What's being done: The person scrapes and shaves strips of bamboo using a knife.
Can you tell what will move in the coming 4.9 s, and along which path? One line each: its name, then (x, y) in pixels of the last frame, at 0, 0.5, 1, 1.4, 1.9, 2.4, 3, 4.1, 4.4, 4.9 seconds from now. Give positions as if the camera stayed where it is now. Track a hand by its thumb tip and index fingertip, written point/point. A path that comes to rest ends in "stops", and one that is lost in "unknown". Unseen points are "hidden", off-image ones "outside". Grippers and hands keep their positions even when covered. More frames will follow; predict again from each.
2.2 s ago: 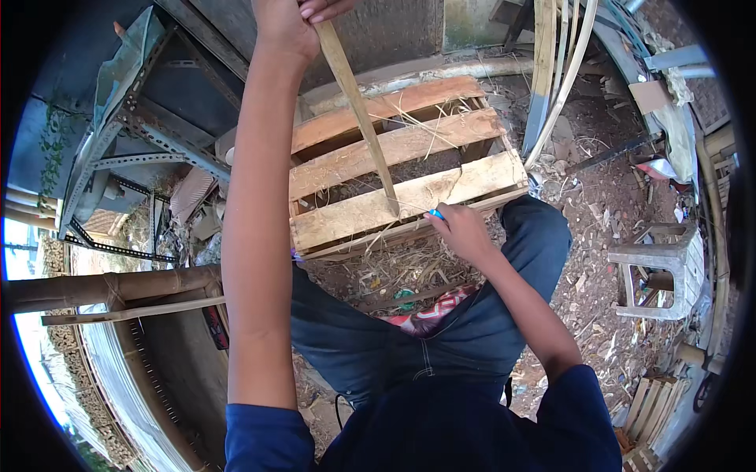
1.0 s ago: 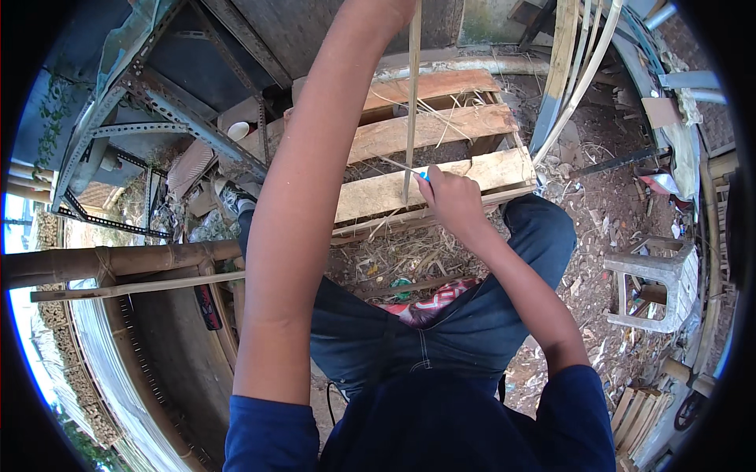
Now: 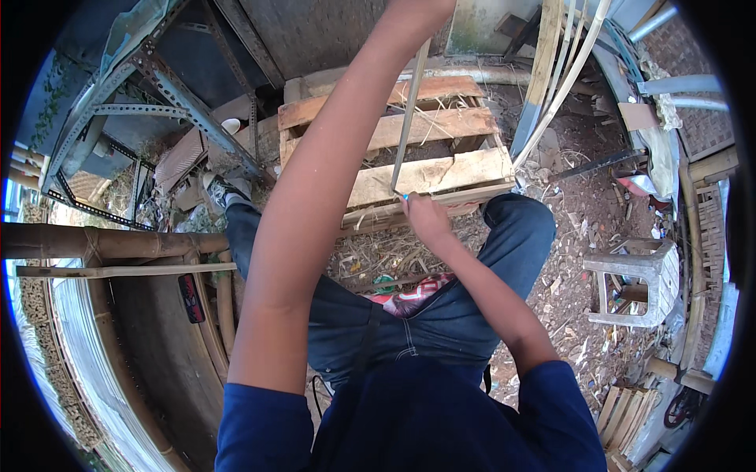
long thin bamboo strip: (413, 94) (411, 99) (399, 96) (416, 100) (403, 96) (322, 100) (254, 125) (319, 93) (307, 101) (337, 95)
knife with blue handle: (403, 196) (397, 207) (410, 164) (398, 178) (404, 179) (405, 223) (364, 230) (368, 185) (357, 152) (377, 196)
right hand: (403, 196)/(415, 203) (403, 218)/(409, 220) (411, 175)/(422, 178) (403, 189)/(409, 191) (403, 191)/(410, 193) (406, 229)/(412, 232) (365, 236)/(374, 239) (369, 189)/(383, 189) (356, 160)/(370, 164) (380, 200)/(391, 202)

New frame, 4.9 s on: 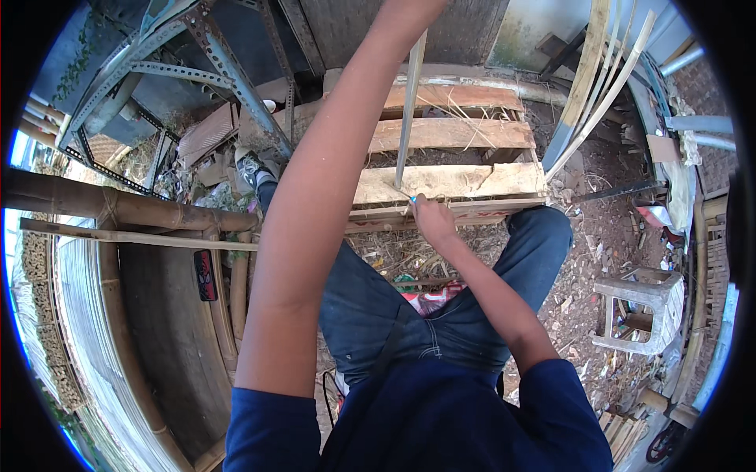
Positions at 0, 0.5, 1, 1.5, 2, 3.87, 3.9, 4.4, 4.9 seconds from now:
long thin bamboo strip: (411, 92) (401, 81) (419, 80) (402, 80) (384, 86) (388, 85) (385, 81) (404, 45) outside
knife with blue handle: (410, 198) (399, 159) (402, 187) (399, 195) (404, 150) (416, 127) (418, 119) (430, 123) hidden
right hand: (414, 203)/(423, 206) (403, 168)/(416, 171) (411, 193)/(417, 193) (409, 201)/(410, 202) (407, 159)/(419, 158) (415, 133)/(427, 139) (413, 129)/(426, 136) (420, 128)/(435, 136) (414, 137)/(425, 141)

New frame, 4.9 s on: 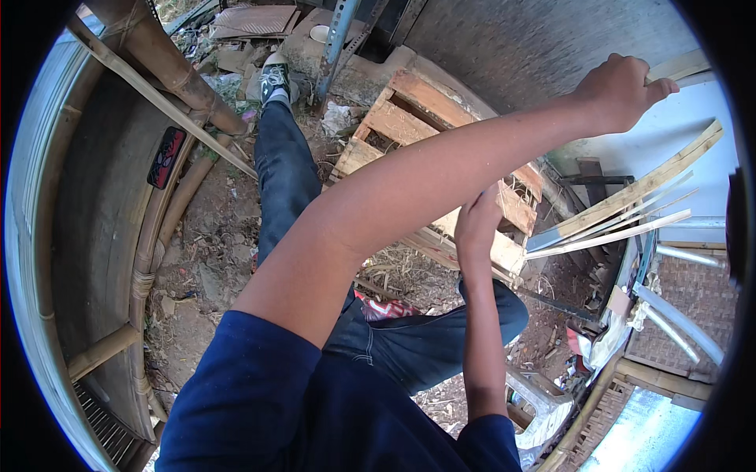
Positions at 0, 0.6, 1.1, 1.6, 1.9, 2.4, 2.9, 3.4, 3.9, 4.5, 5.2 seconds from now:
long thin bamboo strip: (671, 70) (683, 104) (523, 132) (509, 114) (507, 117) (534, 143) (538, 160) (517, 172) hidden hidden (549, 137)
knife with blue handle: hidden hidden (480, 176) (478, 141) (481, 152) (419, 215) (429, 204) (514, 183) (459, 214) (486, 192) (421, 206)
left hand: (673, 94)/(634, 105) (679, 134)/(642, 128) (651, 56)/(618, 67) outside/(581, 17) outside/(583, 15) (649, 45)/(617, 65) (674, 102)/(638, 111) (677, 126)/(635, 118) (689, 154)/(645, 142) (687, 135)/(643, 130) (658, 68)/(622, 79)
right hand: (476, 180)/(479, 189) (437, 220)/(445, 225) (477, 182)/(482, 193) (479, 154)/(484, 163) (478, 162)/(481, 173) (422, 219)/(425, 223) (429, 206)/(437, 214) (508, 186)/(508, 197) (457, 217)/(462, 227) (473, 191)/(475, 201) (421, 210)/(426, 216)

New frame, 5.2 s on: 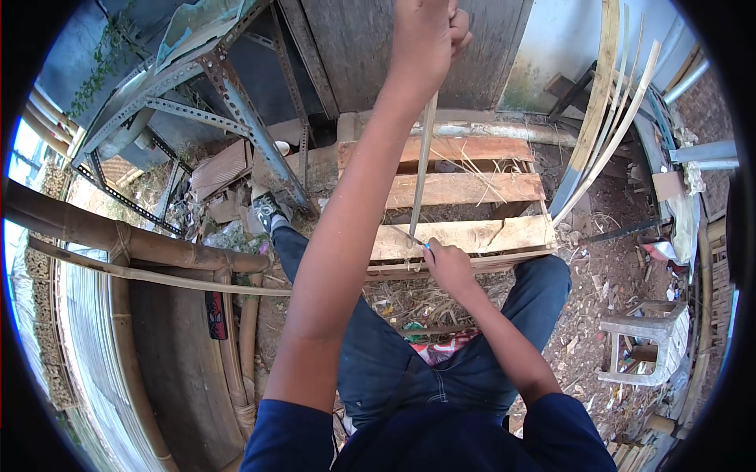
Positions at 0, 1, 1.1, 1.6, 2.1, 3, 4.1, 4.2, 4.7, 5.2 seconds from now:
long thin bamboo strip: (425, 144) (550, 80) (594, 88) (544, 129) (470, 190) (473, 231) (462, 232) (459, 233) (487, 244) (460, 228)
knife with blue handle: (424, 245) (484, 196) (512, 204) (499, 244) (452, 299) (472, 269) (449, 286) (442, 287) (538, 208) (434, 307)
left hand: outside/(445, 14) (530, 80)/(512, 76) (465, 165)/(455, 139) (417, 319)/(409, 318) (386, 356)/(381, 356) (405, 376)/(391, 380) (403, 386)/(391, 391) (400, 384)/(387, 388) (387, 411)/(377, 413) (403, 373)/(392, 383)
right hand: (425, 249)/(434, 250) (457, 201)/(468, 207) (480, 204)/(493, 213) (465, 244)/(477, 254) (446, 297)/(447, 302) (474, 271)/(480, 278) (455, 291)/(461, 294) (458, 283)/(464, 286) (531, 219)/(536, 222) (439, 313)/(449, 314)

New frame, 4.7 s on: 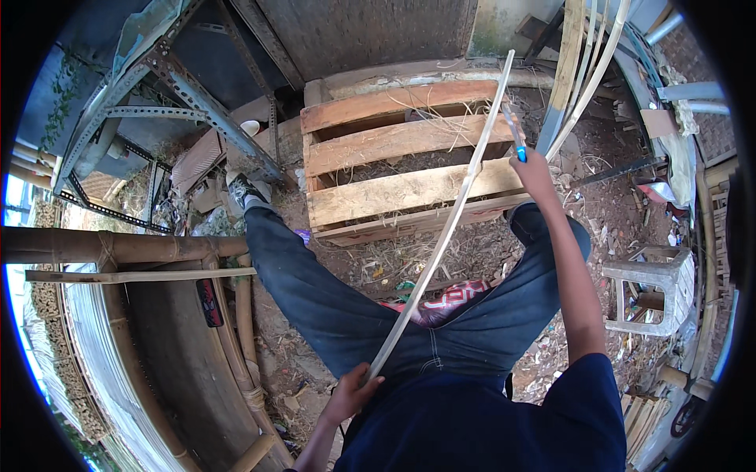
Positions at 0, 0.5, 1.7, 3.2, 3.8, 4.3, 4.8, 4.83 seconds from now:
long thin bamboo strip: (465, 189) (435, 174) (428, 179) (418, 182) (425, 196) (428, 197) (436, 186) (432, 185)
knife with blue handle: (519, 146) (418, 262) (413, 256) (416, 232) (450, 168) (478, 123) (460, 227) (449, 240)
left hand: (381, 377)/(372, 380) (393, 336)/(384, 346) (391, 339)/(385, 350) (392, 343)/(384, 352) (385, 375)/(378, 378) (377, 395)/(372, 396) (380, 355)/(368, 354) (381, 350)/(368, 350)
right hand: (512, 158)/(518, 162) (424, 267)/(435, 268) (423, 258)/(436, 258) (426, 235)/(437, 233) (459, 169)/(466, 170) (486, 127)/(490, 132) (456, 234)/(467, 239) (448, 246)/(459, 250)

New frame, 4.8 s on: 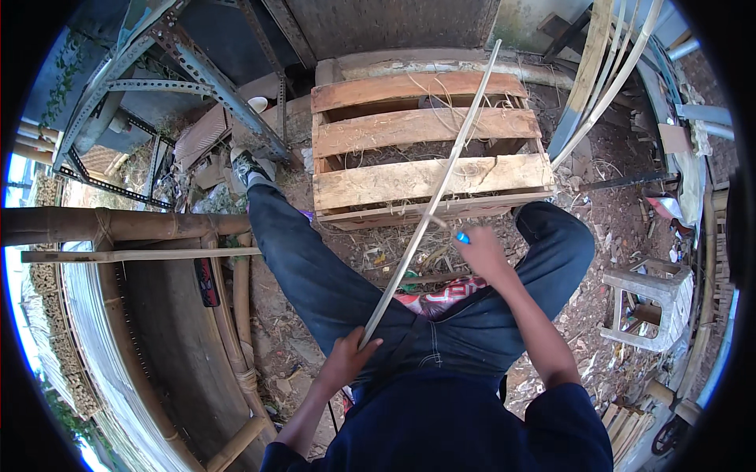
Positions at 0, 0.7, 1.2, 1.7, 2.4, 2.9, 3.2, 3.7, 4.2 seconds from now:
long thin bamboo strip: (445, 177) (446, 173) (453, 169) (458, 172) (454, 168) (448, 173) (446, 176) (456, 174) (464, 169)
knife with blue handle: (457, 235) (443, 238) (420, 275) (425, 286) (458, 215) (449, 220) (454, 218) (470, 206) (479, 202)
left hand: (380, 342)/(366, 341) (397, 326)/(393, 334) (406, 316)/(399, 321) (410, 321)/(400, 323) (403, 323)/(390, 325) (410, 302)/(410, 314) (388, 314)/(407, 321) (393, 342)/(393, 345) (278, 344)/(274, 341)
right hand: (456, 240)/(466, 246) (443, 243)/(455, 248) (427, 276)/(438, 277) (428, 292)/(440, 291) (459, 223)/(469, 231) (437, 217)/(426, 238) (440, 215)/(442, 233) (458, 200)/(457, 218) (470, 197)/(461, 213)

